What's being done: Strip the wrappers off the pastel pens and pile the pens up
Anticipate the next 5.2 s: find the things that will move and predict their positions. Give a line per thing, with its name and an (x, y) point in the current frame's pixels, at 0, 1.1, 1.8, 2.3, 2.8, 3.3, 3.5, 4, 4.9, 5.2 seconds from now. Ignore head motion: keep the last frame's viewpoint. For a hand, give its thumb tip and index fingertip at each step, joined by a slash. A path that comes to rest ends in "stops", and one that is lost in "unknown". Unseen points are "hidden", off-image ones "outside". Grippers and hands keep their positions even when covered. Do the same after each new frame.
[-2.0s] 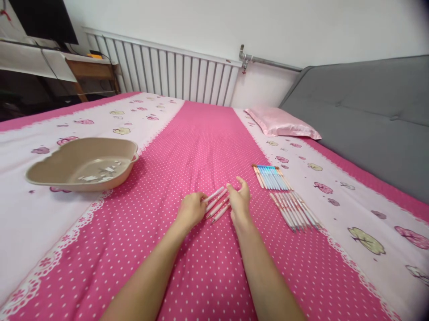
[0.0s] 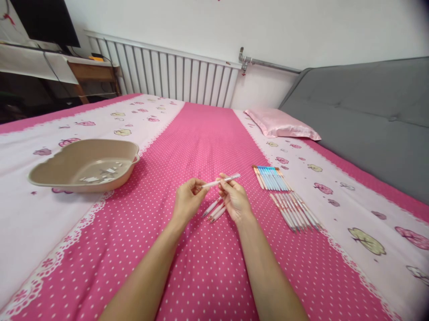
pastel pink pen: (221, 181) (221, 180) (241, 173) (251, 176) (221, 184) (213, 184) stops
pastel pink pen: (212, 207) (212, 207) (212, 207) (212, 207) (212, 207) (212, 207) (215, 201) (220, 184) (223, 178) (222, 178)
white pen refill: hidden hidden (213, 181) (230, 178) (205, 198) (211, 195) stops
left hand: (211, 187)/(207, 189) (203, 180)/(206, 196) (200, 180)/(202, 193) (193, 180)/(193, 190) (197, 191)/(201, 189) (202, 200)/(205, 202) (210, 208)/(208, 213) (215, 195)/(213, 202) (214, 191)/(211, 188) (204, 180)/(206, 198)
right hand: (221, 181)/(222, 175) (219, 182)/(220, 173) (234, 174)/(234, 172) (248, 173)/(246, 175) (216, 186)/(217, 198) (231, 195)/(226, 191) (227, 196)/(225, 194) (218, 184)/(220, 194) (224, 178)/(222, 177) (224, 177)/(220, 175)

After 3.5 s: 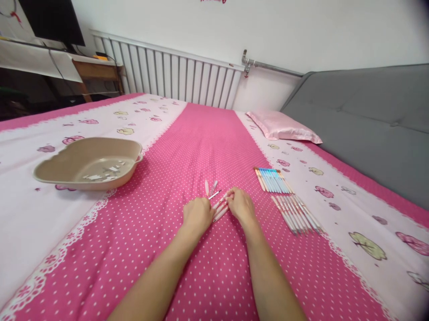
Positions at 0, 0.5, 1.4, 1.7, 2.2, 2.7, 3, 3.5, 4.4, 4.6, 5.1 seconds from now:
pastel pink pen: (220, 202) (227, 184) (229, 179) (228, 179) (229, 178) (230, 178) (226, 179) (231, 178) (222, 180) (222, 180) (204, 191)
left hand: (212, 209)/(210, 213) (217, 195)/(216, 203) (217, 191)/(213, 188) (207, 181)/(209, 199) (211, 183)/(211, 197) (214, 185)/(213, 193) (209, 181)/(213, 202) (210, 182)/(211, 197) (203, 191)/(205, 188) (200, 192)/(206, 190) (193, 190)/(199, 187)
right hand: (229, 197)/(227, 195) (220, 185)/(223, 195) (227, 179)/(225, 178) (227, 178)/(223, 176) (226, 178)/(223, 176) (226, 178)/(223, 176) (225, 178)/(222, 177) (231, 176)/(228, 175) (212, 184)/(211, 188) (214, 186)/(215, 193) (228, 194)/(223, 190)

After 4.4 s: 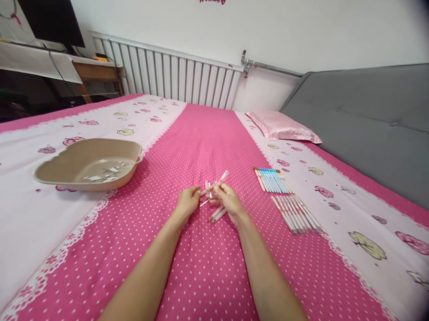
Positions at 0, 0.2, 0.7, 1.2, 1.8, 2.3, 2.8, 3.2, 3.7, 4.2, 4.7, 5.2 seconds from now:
pastel pink pen: (221, 180) (222, 180) (203, 191) (203, 191) hidden hidden hidden hidden hidden hidden hidden hidden
pink patterned pen: (217, 213) (217, 213) (217, 213) (225, 204) (230, 183) (232, 182) (233, 181) (232, 180) (232, 180) (234, 180) (255, 173) (261, 174)
white pen refill: hidden hidden hidden hidden hidden hidden hidden hidden hidden hidden (224, 178) (234, 181)
left hand: (203, 191)/(205, 188) (199, 192)/(205, 190) (193, 190)/(199, 188) (220, 213)/(217, 221) (222, 195)/(221, 195) (219, 188)/(221, 204) (214, 184)/(219, 202) (218, 188)/(216, 192) (221, 192)/(216, 188) (223, 193)/(215, 185) (206, 180)/(211, 199) (203, 181)/(203, 197)
right hand: (212, 184)/(211, 188) (214, 186)/(215, 193) (228, 194)/(223, 190) (234, 195)/(229, 195) (222, 182)/(223, 190) (226, 179)/(224, 183) (229, 178)/(226, 178) (229, 177)/(226, 177) (229, 178)/(226, 177) (230, 177)/(227, 176) (243, 172)/(241, 172) (254, 170)/(251, 173)

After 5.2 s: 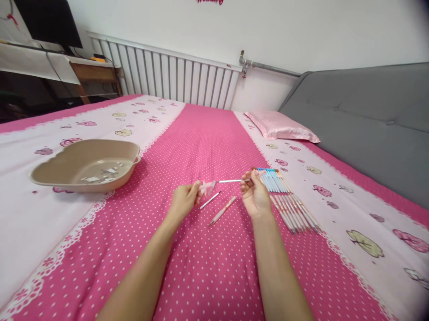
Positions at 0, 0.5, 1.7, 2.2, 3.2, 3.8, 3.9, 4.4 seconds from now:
pink patterned pen: (256, 174) (223, 179) hidden hidden hidden hidden hidden hidden
peach patterned pen: (223, 210) (223, 210) (228, 190) (231, 183) (231, 179) stops
white pen refill: (232, 181) (211, 192) (207, 193) stops
left hand: (201, 181)/(201, 198) (192, 190)/(196, 189) (220, 202)/(219, 207) (221, 197)/(218, 195) (213, 185)/(217, 199) (212, 184)/(216, 200) (208, 183)/(215, 203) (213, 185)/(215, 198)
right hand: (252, 170)/(249, 173) (216, 184)/(215, 189) (224, 189)/(227, 197) (227, 180)/(228, 186) (230, 179)/(226, 178) stops

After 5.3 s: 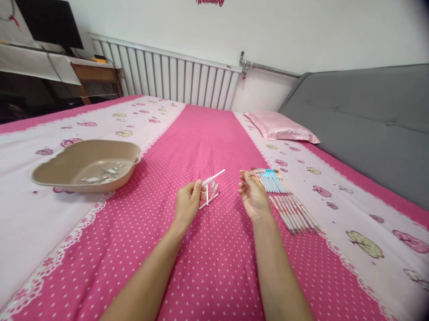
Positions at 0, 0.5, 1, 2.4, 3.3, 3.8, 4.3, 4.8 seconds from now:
peach patterned pen: (253, 173) (257, 176) (230, 182) (227, 197) stops
white pen refill: (217, 176) (236, 178) (220, 196) stops
bunch of pastel pens: (290, 213) (290, 213) (290, 213) (298, 218) (308, 233) (293, 275) (290, 267) (286, 264)
left hand: (202, 181)/(206, 193) (196, 183)/(195, 194) (192, 191)/(193, 199) (150, 268)/(153, 260) (135, 290)/(143, 284) (132, 293)/(141, 288) stops
right hand: (245, 172)/(243, 172) (250, 172)/(248, 174) (222, 187)/(225, 195) (295, 221)/(298, 215) (305, 239)/(310, 227) (297, 270)/(302, 258) (297, 268)/(303, 258) (294, 267)/(302, 261)

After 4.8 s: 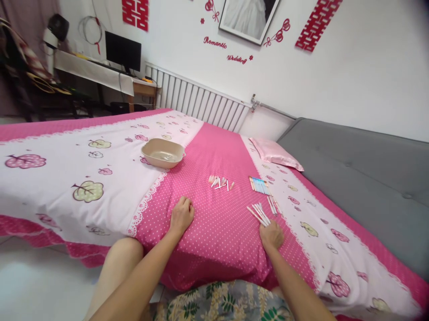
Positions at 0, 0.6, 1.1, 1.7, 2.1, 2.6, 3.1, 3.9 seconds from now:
pale pink pen: hidden hidden hidden hidden hidden hidden (228, 186) (195, 178)
pastel peach pen: hidden hidden hidden hidden hidden hidden (227, 189) (203, 187)
left hand: (191, 205)/(192, 207) (191, 205)/(192, 207) (190, 206)/(192, 207) (189, 207)/(192, 207) (182, 202)/(185, 200) (185, 200)/(185, 199) (207, 196)/(206, 195) (200, 186)/(200, 186)
right hand: (264, 222)/(269, 223) (264, 222)/(269, 223) (263, 222)/(269, 223) (263, 223)/(270, 225) (263, 222)/(269, 224) (265, 220)/(269, 217) (235, 194)/(233, 196) (207, 193)/(206, 193)

